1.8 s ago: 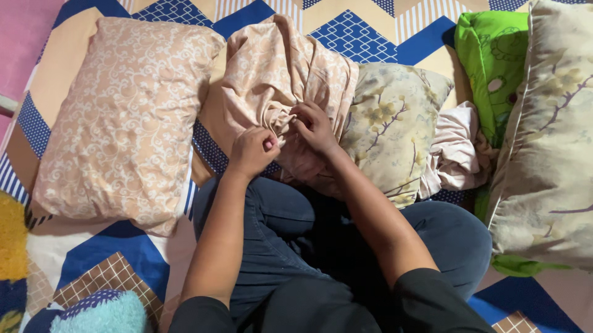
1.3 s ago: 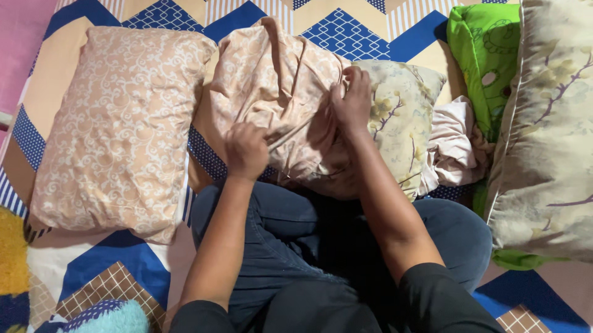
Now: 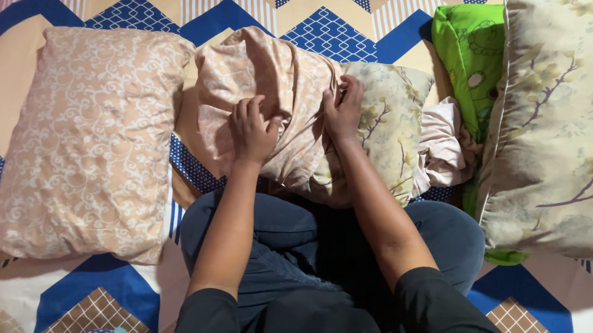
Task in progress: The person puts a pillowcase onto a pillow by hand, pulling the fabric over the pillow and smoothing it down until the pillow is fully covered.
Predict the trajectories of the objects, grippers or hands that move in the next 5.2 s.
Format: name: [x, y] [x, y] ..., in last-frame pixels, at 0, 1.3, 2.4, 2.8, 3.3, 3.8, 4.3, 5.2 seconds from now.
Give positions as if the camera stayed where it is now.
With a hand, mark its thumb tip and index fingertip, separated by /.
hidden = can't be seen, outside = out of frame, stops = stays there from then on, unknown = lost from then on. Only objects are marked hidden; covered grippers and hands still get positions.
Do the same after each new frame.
peach patterned pillowcase: [267, 100] [251, 38] [241, 94] [246, 95] [240, 106] stops
small beige floral pillow: [378, 131] [406, 74] [330, 161] [338, 160] [346, 142] [346, 137] [346, 133] [352, 133]
left hand: [283, 118]/[266, 99] [257, 66]/[272, 32] [292, 101]/[275, 87] [298, 113]/[295, 107] [320, 124]/[308, 111] [314, 119]/[303, 119] [247, 101]/[243, 100] [245, 97]/[241, 101]
right hand: [328, 93]/[340, 80] [324, 85]/[321, 72] [317, 112]/[326, 86] [328, 105]/[349, 89] [346, 95]/[362, 66] [349, 88]/[362, 69] [313, 110]/[315, 93] [320, 107]/[320, 94]

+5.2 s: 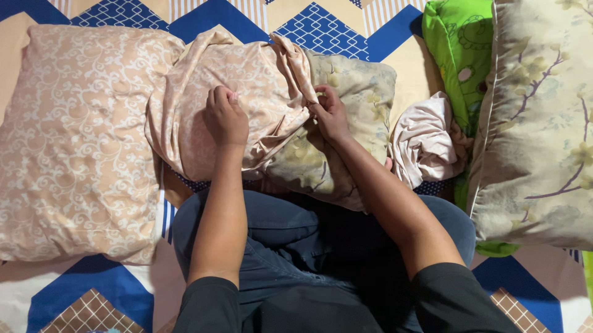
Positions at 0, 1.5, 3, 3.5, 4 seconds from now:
peach patterned pillowcase: [233, 105] [238, 107] [239, 98] [241, 98] [247, 105]
left hand: [235, 95]/[231, 98] [266, 106]/[251, 99] [276, 106]/[273, 107] [280, 116]/[273, 115] [240, 87]/[216, 67]
right hand: [312, 105]/[312, 92] [301, 116]/[300, 110] [303, 104]/[306, 101] [291, 122]/[291, 112] [289, 124]/[289, 116]

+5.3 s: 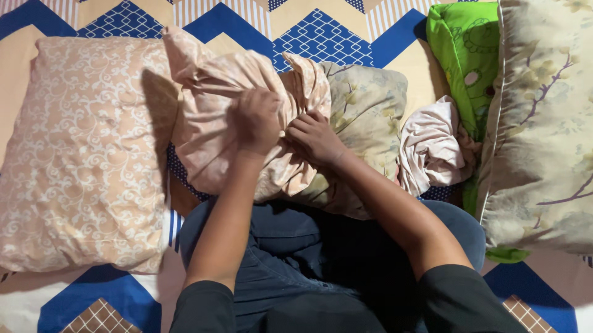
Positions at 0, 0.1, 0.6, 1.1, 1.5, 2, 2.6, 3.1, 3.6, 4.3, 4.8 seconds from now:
peach patterned pillowcase: [248, 116] [247, 118] [249, 119] [247, 118] [255, 116] [269, 108] [264, 110] [259, 112] [261, 108] [271, 102] [263, 105]
small beige floral pillow: [361, 137] [360, 136] [360, 137] [359, 137] [368, 137] [375, 137] stops
left hand: [274, 102]/[277, 103] [293, 109]/[295, 111] [249, 95]/[246, 96] [240, 95]/[184, 84] [286, 106]/[238, 80] [263, 94]/[241, 80] [254, 97]/[253, 98] [261, 127]/[259, 125] [278, 112]/[274, 106] [249, 109]/[243, 98] [250, 133]/[240, 137]
right hand: [290, 143]/[291, 134] [290, 146]/[291, 132] [293, 147]/[293, 138] [284, 126]/[287, 126] [290, 70]/[298, 66] [332, 85]/[329, 95] [320, 96]/[318, 107] [314, 97]/[312, 108] [315, 100]/[314, 110] [340, 80]/[338, 89] [329, 81]/[325, 92]

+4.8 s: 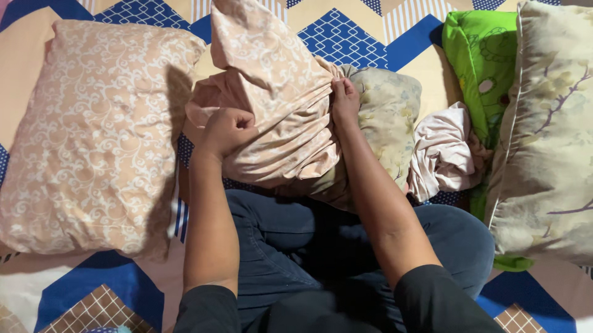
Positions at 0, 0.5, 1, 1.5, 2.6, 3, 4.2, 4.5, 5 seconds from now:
peach patterned pillowcase: [271, 100] [270, 98] [275, 95] [268, 96] [267, 91] [264, 90] [268, 86] [267, 81] [258, 82]
small beige floral pillow: [378, 134] [377, 133] [377, 134] [374, 133] [368, 129] stops
left hand: [256, 127]/[246, 130] [255, 108]/[250, 108] [229, 101]/[220, 99] [213, 97]/[211, 97] [240, 112]/[229, 108] [248, 107]/[246, 100] [253, 135]/[253, 134] [282, 142]/[283, 136] [233, 123]/[232, 123]
right hand: [337, 78]/[333, 89] [332, 80]/[328, 90] [328, 83]/[326, 90] [286, 152]/[290, 104] [302, 113]/[303, 100] [307, 111]/[305, 95] [313, 99]/[311, 86] [311, 103]/[308, 87] [261, 153]/[249, 129]

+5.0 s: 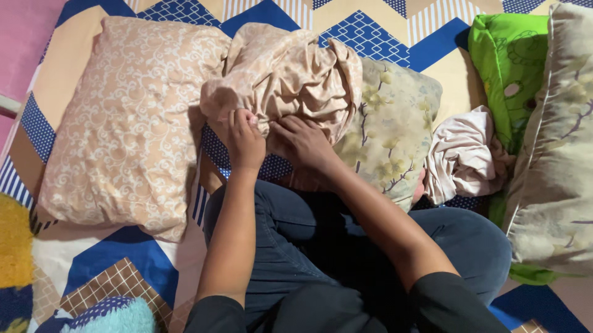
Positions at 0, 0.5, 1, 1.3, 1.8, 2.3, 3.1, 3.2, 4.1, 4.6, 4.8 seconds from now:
peach patterned pillowcase: [283, 81] [286, 81] [288, 84] [289, 92] [299, 96] [292, 94] [294, 94] [297, 89] [305, 98] [292, 90] [297, 77]
small beige floral pillow: [387, 131] [389, 132] [390, 135] [389, 136] [393, 137] [397, 134] [405, 137] [407, 137] [407, 138] [393, 130] [392, 124]
left hand: [257, 120]/[255, 120] [265, 133]/[254, 122] [289, 131]/[277, 117] [291, 130]/[289, 129] [293, 94]/[278, 89] [305, 100]/[303, 103] [346, 145]/[342, 143] [334, 132]/[333, 127] [274, 95]/[259, 82] [248, 101]/[224, 92] [243, 97]/[226, 89]
right hand: [281, 150]/[271, 127] [291, 144]/[281, 129] [310, 126]/[304, 117] [347, 104]/[363, 82] [395, 98]/[398, 104] [375, 100]/[377, 104] [345, 72]/[348, 75] [360, 69]/[361, 74] [367, 63]/[367, 72] [291, 171]/[281, 142] [311, 130]/[301, 100]

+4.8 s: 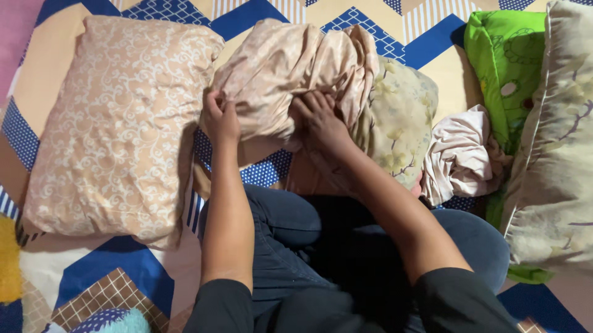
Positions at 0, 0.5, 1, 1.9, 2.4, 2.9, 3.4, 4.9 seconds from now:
peach patterned pillowcase: [292, 79] [292, 80] [291, 80] [290, 80] [295, 83] [291, 87] [293, 90] [288, 99]
small beige floral pillow: [389, 125] [387, 124] [387, 125] [385, 127] [388, 132] [379, 136] [383, 138] [388, 142]
left hand: [237, 100]/[219, 92] [267, 118]/[261, 119] [275, 125]/[269, 127] [286, 137]/[284, 141] [301, 128]/[289, 127] [298, 130]/[294, 126] [324, 149]/[318, 143] [334, 162]/[332, 157]
right hand: [307, 132]/[296, 102] [306, 125]/[298, 92] [308, 124]/[299, 94] [314, 123]/[309, 102] [313, 137]/[307, 116] [345, 127]/[344, 115] [341, 126]/[336, 117] [336, 115]/[348, 111]

